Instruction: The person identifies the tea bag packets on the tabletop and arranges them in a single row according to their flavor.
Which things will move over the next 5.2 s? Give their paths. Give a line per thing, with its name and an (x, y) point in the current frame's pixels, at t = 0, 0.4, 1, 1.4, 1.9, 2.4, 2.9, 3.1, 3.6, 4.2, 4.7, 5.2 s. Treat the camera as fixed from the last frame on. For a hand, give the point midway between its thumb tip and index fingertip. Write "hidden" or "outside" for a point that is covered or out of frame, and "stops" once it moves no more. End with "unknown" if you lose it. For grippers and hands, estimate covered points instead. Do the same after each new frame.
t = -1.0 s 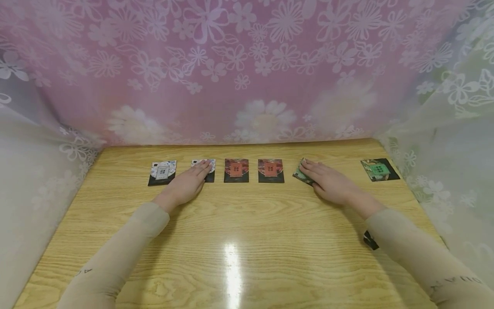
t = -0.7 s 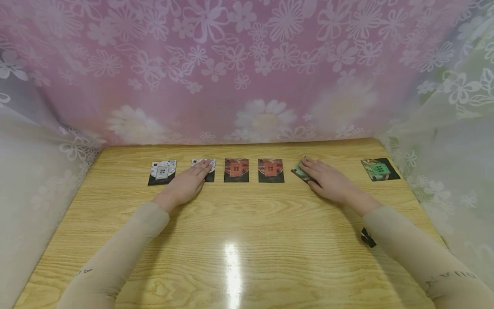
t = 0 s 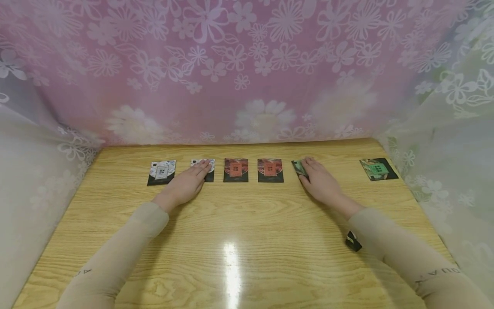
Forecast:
green tea bag packet: (378, 169) (378, 169) (378, 169) (378, 169) (378, 169) (378, 169) (378, 169) (378, 169) (378, 169) (361, 168) (345, 168) (344, 168)
right hand: (306, 167) (308, 169) (305, 170) (305, 169) (336, 161) (371, 162) (379, 169) (376, 169) (371, 168) (357, 168) (343, 169) (352, 164)

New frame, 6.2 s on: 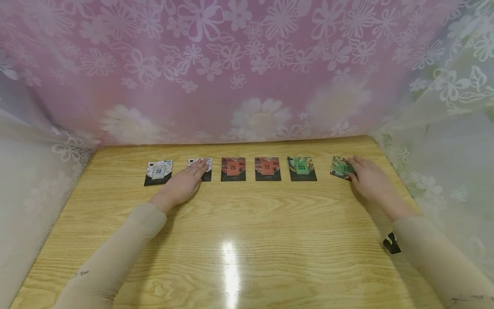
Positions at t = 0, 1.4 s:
right hand: (353, 166) (337, 165)

